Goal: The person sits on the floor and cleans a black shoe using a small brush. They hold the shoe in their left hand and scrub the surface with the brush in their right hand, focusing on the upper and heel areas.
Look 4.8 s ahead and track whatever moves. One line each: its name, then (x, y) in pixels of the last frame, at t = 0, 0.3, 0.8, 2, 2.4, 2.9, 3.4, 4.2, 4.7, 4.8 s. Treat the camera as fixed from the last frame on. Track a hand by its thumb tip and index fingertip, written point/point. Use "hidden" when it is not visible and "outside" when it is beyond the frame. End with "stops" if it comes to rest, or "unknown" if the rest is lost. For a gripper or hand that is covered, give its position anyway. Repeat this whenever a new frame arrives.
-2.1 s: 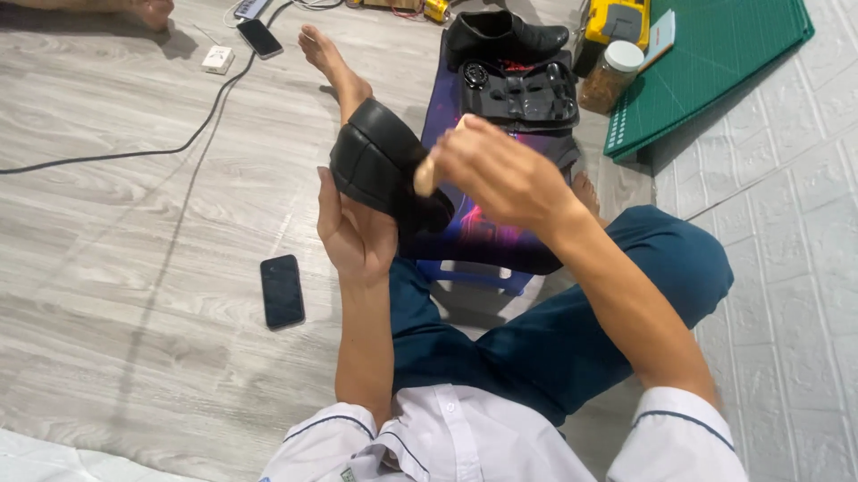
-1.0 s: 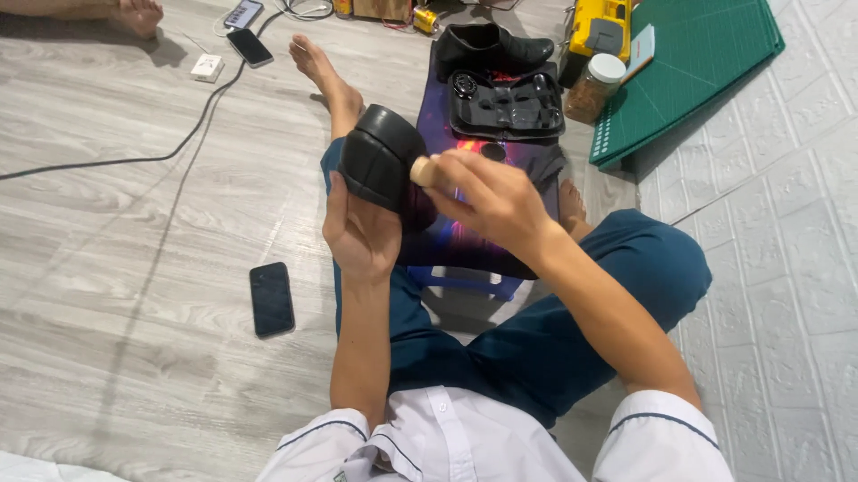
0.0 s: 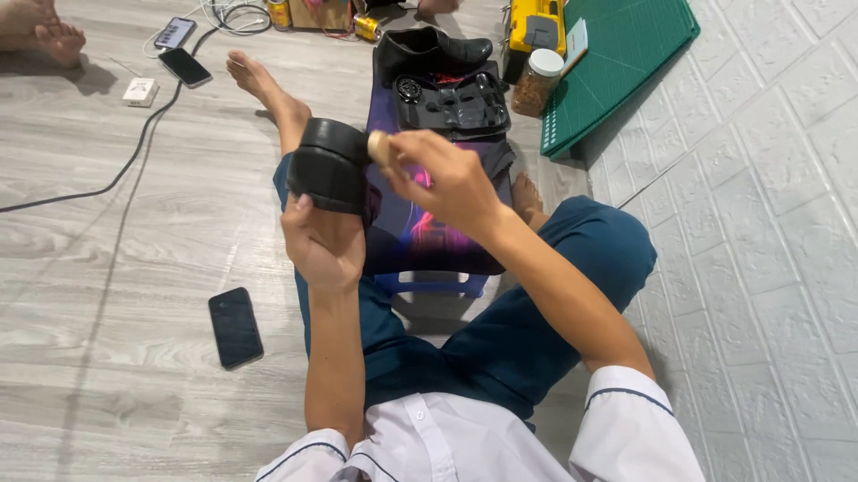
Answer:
black leather shoe: (331, 169) (324, 169) (331, 169) (304, 180) (307, 179) (306, 181) (304, 180) (293, 187) (300, 189) (296, 178)
small wooden shoe brush: (383, 150) (368, 156) (374, 160) (457, 132) (449, 138) (446, 134) (445, 139) (452, 125) (342, 165) (322, 211)
left hand: (303, 195)/(309, 160) (305, 203)/(300, 171) (308, 200)/(314, 166) (250, 213)/(274, 198) (255, 213)/(279, 194) (255, 212)/(277, 192) (254, 211)/(276, 191) (257, 216)/(254, 184) (264, 221)/(265, 181) (265, 223)/(267, 190)
right hand: (387, 163)/(385, 141) (369, 173)/(373, 150) (375, 175)/(375, 152) (461, 133)/(467, 135) (461, 141)/(461, 143) (457, 138)/(454, 132) (459, 143)/(457, 145) (462, 133)/(457, 120) (360, 178)/(342, 142) (343, 212)/(324, 184)

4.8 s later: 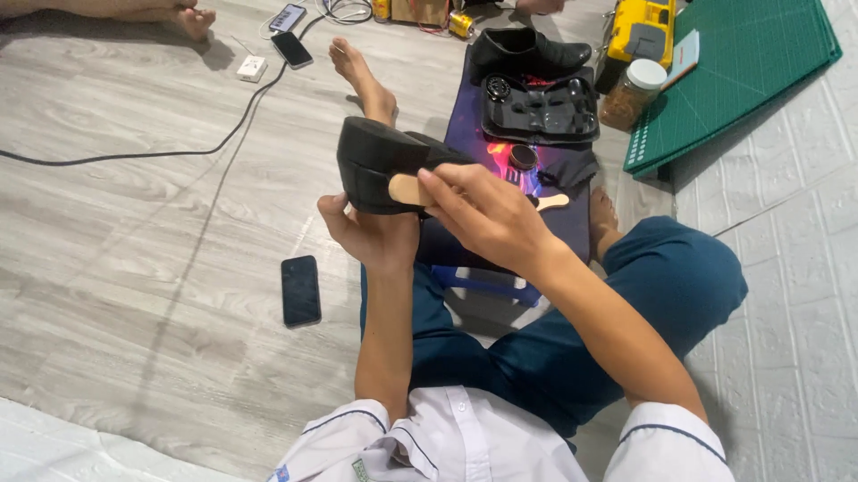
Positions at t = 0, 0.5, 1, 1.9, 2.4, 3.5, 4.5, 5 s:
black leather shoe: (385, 161) (375, 166) (375, 161) (398, 164) (381, 149) (408, 153) (426, 189) (387, 183)
small wooden shoe brush: (414, 191) (424, 166) (444, 150) (486, 131) (486, 124) (445, 178) (530, 143) (533, 135)
left hand: (351, 199)/(358, 169) (329, 226)/(320, 181) (329, 228)/(313, 184) (341, 207)/(343, 182) (338, 226)/(342, 216) (348, 195)/(348, 210) (384, 184)/(404, 202) (418, 209)/(426, 228)
right hand: (432, 196)/(421, 167) (444, 193)/(437, 176) (457, 175)/(452, 162) (488, 158)/(497, 159) (491, 141)/(500, 151) (460, 195)/(461, 180) (536, 151)/(535, 147) (544, 146)/(541, 134)

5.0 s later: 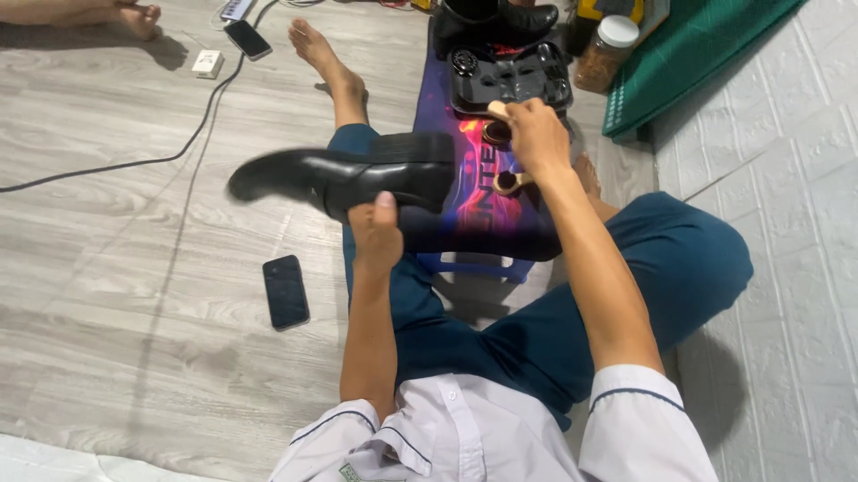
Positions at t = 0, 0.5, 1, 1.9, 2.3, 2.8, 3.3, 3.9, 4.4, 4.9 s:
black leather shoe: (351, 177) (337, 193) (326, 178) (318, 195) (316, 199) (327, 193) (335, 168) (349, 180) stops
small wooden shoe brush: (500, 112) (446, 126) (398, 176) (423, 137) (404, 160) (411, 158) (502, 51) (516, 112) (503, 125) (503, 123)
left hand: (386, 200)/(397, 219) (439, 192)/(443, 170) (421, 182)/(417, 200) (404, 182)/(410, 195) (400, 192)/(413, 213) (403, 206)/(398, 180) (358, 221)/(330, 197) (343, 226)/(338, 198) (352, 218)/(340, 210) (346, 212)/(341, 212)
right hand: (512, 123)/(508, 111) (458, 146)/(446, 130) (418, 188)/(412, 189) (443, 161)/(440, 158) (424, 181)/(422, 175) (431, 175)/(437, 178) (511, 76)/(512, 65) (526, 128)/(521, 111) (517, 129)/(509, 126) (515, 134)/(508, 123)

